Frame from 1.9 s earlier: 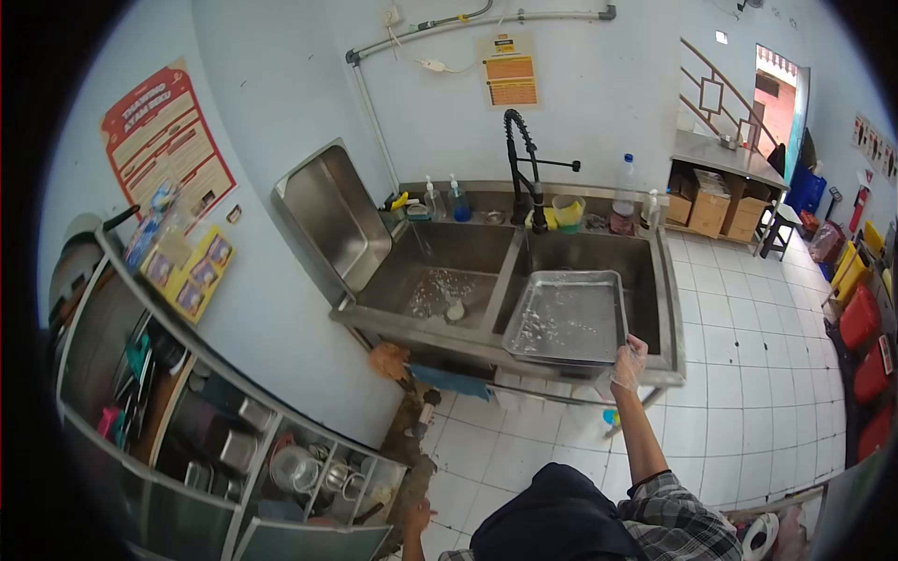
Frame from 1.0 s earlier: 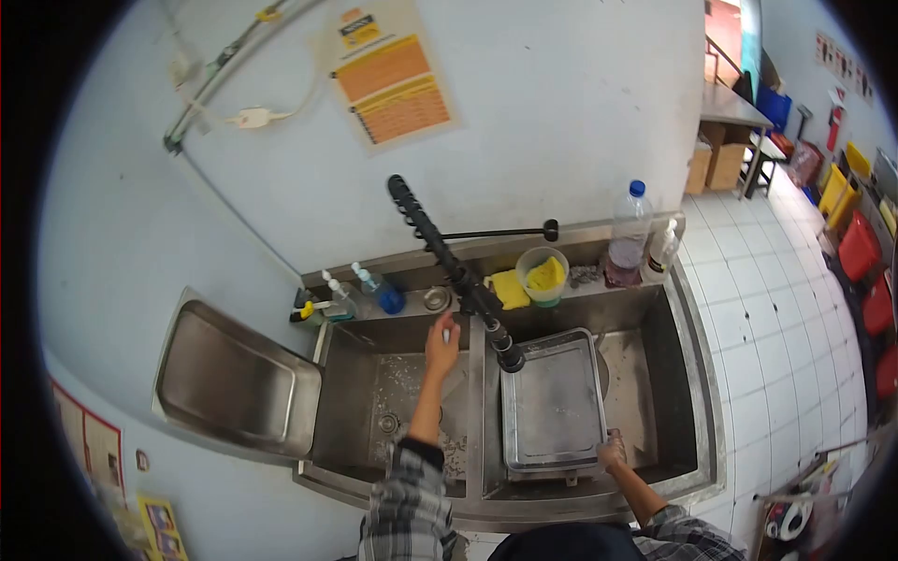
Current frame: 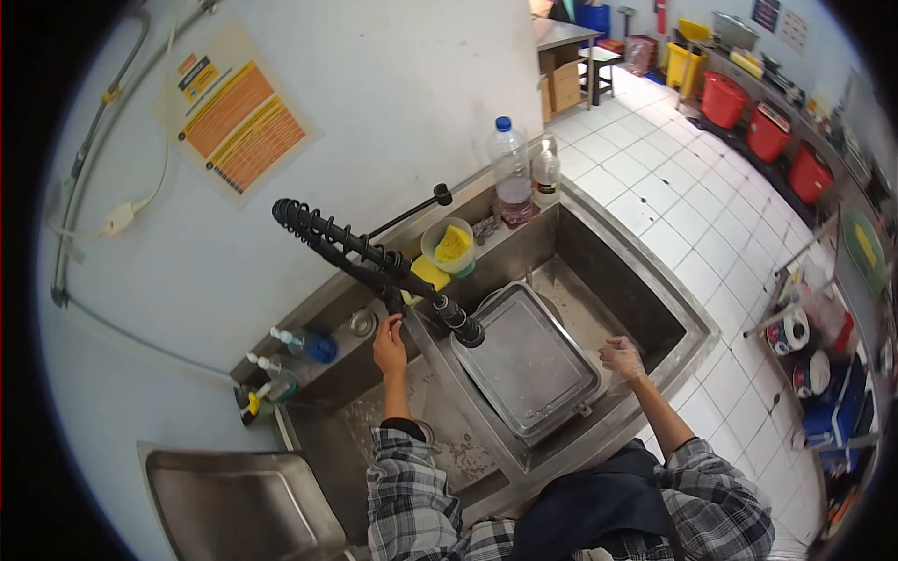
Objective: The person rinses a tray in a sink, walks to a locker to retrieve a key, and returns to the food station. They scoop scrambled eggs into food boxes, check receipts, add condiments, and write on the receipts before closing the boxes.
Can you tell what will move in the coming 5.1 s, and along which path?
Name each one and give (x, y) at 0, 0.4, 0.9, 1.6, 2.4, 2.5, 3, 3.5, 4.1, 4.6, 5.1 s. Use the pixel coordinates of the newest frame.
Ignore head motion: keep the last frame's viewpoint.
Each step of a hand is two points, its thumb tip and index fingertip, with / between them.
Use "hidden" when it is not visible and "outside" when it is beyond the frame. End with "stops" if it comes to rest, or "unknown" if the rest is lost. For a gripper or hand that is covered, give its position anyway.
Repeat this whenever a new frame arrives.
clear plastic glove: (623, 359) (602, 371) (693, 416) (747, 423) (790, 529) (813, 517) hidden hidden hidden hidden hidden
left hand: (396, 316)/(396, 311) (388, 302)/(390, 301) (685, 438)/(684, 420) (764, 406)/(763, 401) (873, 343)/(865, 337) (870, 345)/(865, 336) (878, 385)/(875, 378) unknown
right hand: (602, 346)/(604, 336) (574, 348)/(566, 340) (711, 380)/(704, 375) (782, 454)/(779, 451) (791, 534)/(790, 540) (815, 520)/(814, 526) unknown

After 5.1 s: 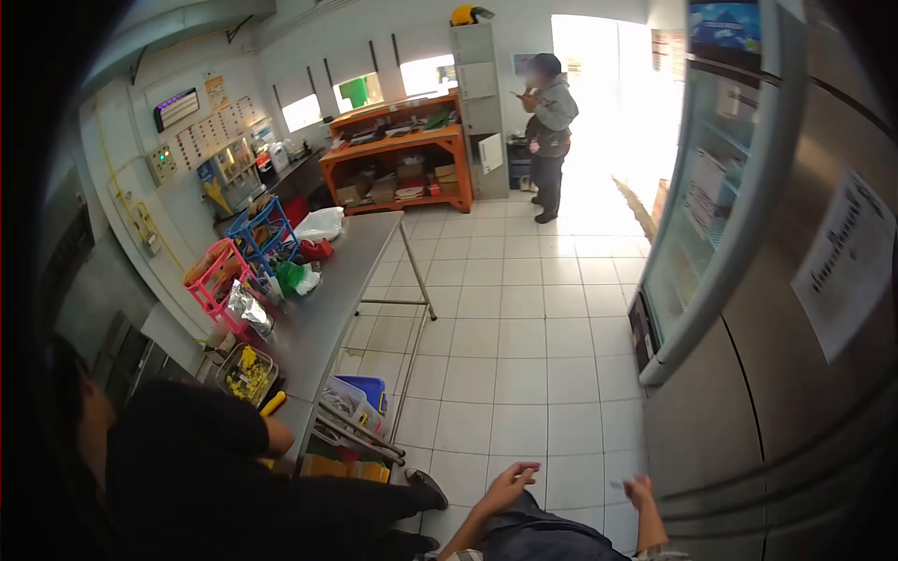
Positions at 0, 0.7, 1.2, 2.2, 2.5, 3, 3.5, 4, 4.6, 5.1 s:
small pale card: (619, 485) (509, 226) (471, 175) (435, 129) (479, 134) hidden hidden hidden hidden hidden
grey locker door: (484, 115) (484, 115) (484, 115) (482, 128) (495, 138) (494, 136) (481, 127) (477, 125) hidden hidden
left hand: (529, 465)/(534, 460) (503, 227)/(505, 228) (417, 245)/(414, 250) (435, 128)/(433, 130) (477, 132)/(479, 137) (477, 124)/(480, 125) (458, 105)/(461, 108) (465, 90)/(453, 79) (463, 87)/(454, 80) unknown
right hand: (624, 476)/(632, 473) (514, 216)/(515, 219) (491, 132)/(491, 132) (476, 135)/(483, 138) (493, 145)/(497, 147) (492, 145)/(496, 146) (478, 136)/(480, 139) (471, 132)/(475, 132) (481, 97)/(483, 95) unknown

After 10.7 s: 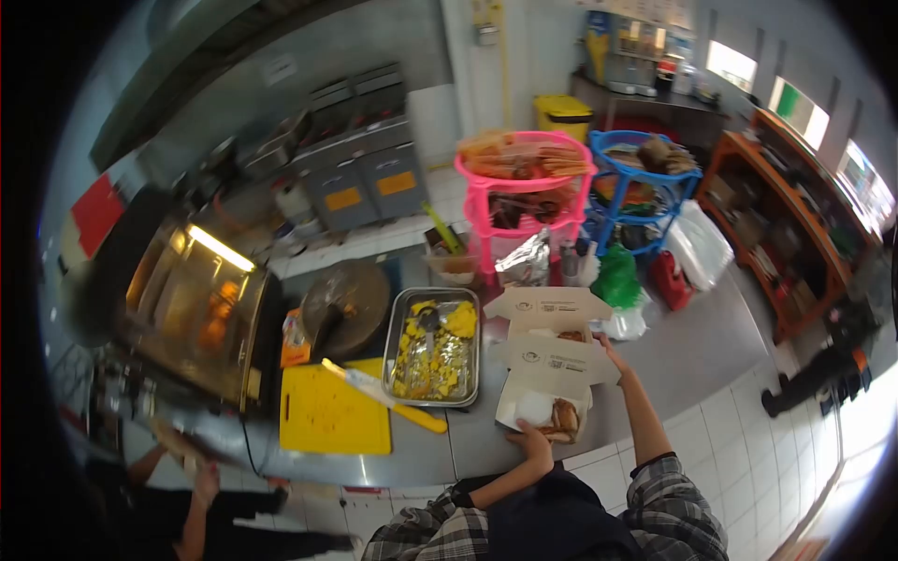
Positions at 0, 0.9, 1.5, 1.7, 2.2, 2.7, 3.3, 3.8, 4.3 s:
takeaway box with rice and chicken: (551, 323) (529, 309) stops
takeaway box with rice and chicken: (546, 401) (558, 380) stops
short paper receipt: hidden hidden (233, 496) (260, 500) (375, 459) (415, 425) (468, 447) (486, 412) (488, 409)
small grey scoop: (428, 323) (428, 323) (428, 323) (428, 323) (428, 323) (427, 320) (439, 303) (463, 319) (459, 377)
left hand: (519, 413)/(508, 419) (479, 553)/(472, 555) (343, 550)/(342, 538) (365, 540)/(365, 527) (388, 492)/(358, 476) (450, 445)/(403, 394) (457, 414)/(466, 419) (453, 391)/(473, 390) (455, 390)/(474, 386)
right hand: (593, 335)/(587, 329) (473, 389)/(464, 391) (273, 496)/(272, 457) (265, 494)/(269, 453) (383, 452)/(361, 394) (433, 330)/(419, 314) (438, 299)/(434, 296) (470, 330)/(455, 329) (466, 362)/(461, 361)

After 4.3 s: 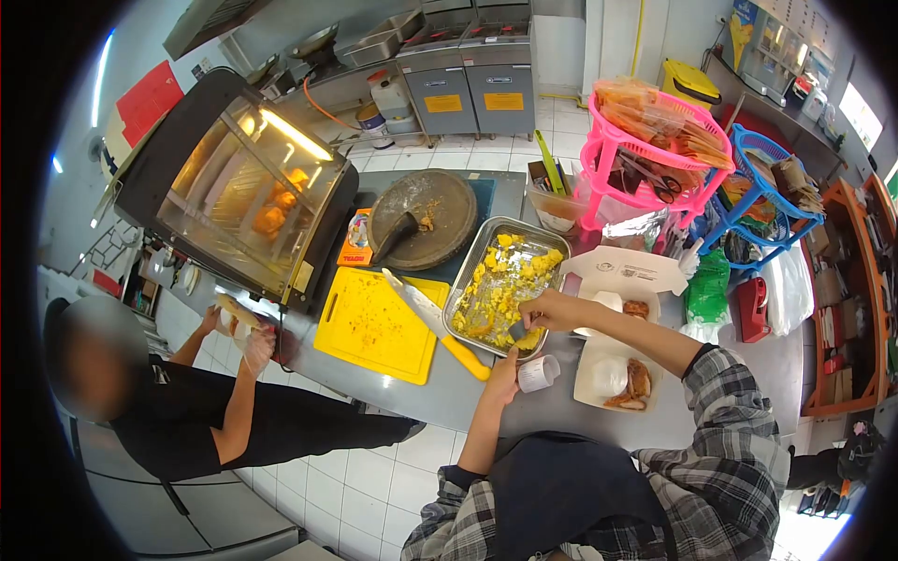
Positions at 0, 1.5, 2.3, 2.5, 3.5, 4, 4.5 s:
short paper receipt: (537, 373) (533, 384) (522, 386) (517, 388) (512, 382) stops
small grey scoop: (521, 330) (540, 295) (604, 373) (602, 360) (500, 243) (536, 301) (515, 341)
left hand: (512, 341)/(532, 343) (490, 348)/(536, 359) (484, 354)/(520, 361) (488, 355)/(515, 363) (504, 348)/(505, 371) (505, 346)/(510, 370) (502, 351)/(511, 365)
right hand: (535, 320)/(530, 318) (556, 282)/(557, 264) (625, 398)/(621, 388) (637, 361)/(638, 353) (515, 266)/(508, 255) (534, 322)/(530, 306) (531, 342)/(524, 337)

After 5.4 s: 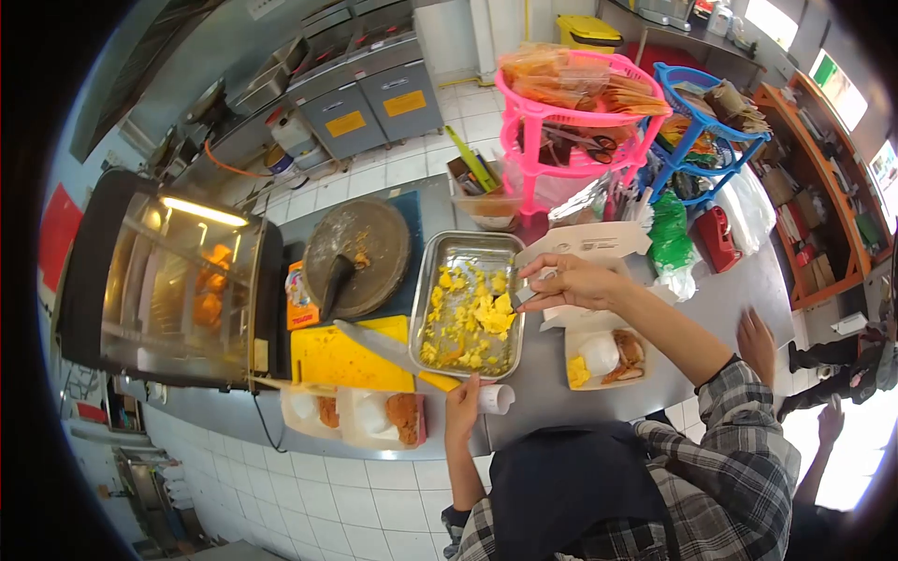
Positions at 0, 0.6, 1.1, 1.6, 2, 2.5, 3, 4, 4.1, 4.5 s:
short paper receipt: (495, 400) (497, 404) (501, 409) (483, 426) (438, 474) (327, 463) (287, 406) (405, 430) (436, 432) (548, 409)
long paper receipt: hidden hidden hidden hidden hidden hidden hidden (185, 454) (220, 474) (389, 495)
small grey scoop: (521, 297) (560, 272) (556, 280) (493, 331) (493, 350) hidden hidden hidden hidden (491, 494)
left hand: (474, 371)/(490, 377) (468, 379)/(488, 389) (472, 382)/(498, 389) (499, 439)/(465, 395) (476, 486)/(407, 457) (312, 479)/(283, 444) (125, 445)/(118, 447) (221, 479)/(157, 434) (267, 498)/(177, 445) (471, 533)/(312, 467)
right hand: (534, 279)/(525, 271) (593, 276)/(583, 272) (596, 290)/(587, 287) (499, 306)/(489, 291) (484, 333)/(480, 310) (335, 456)/(319, 411) (291, 407)/(275, 367) (401, 409)/(405, 368) (435, 411)/(442, 368) (560, 426)/(589, 331)

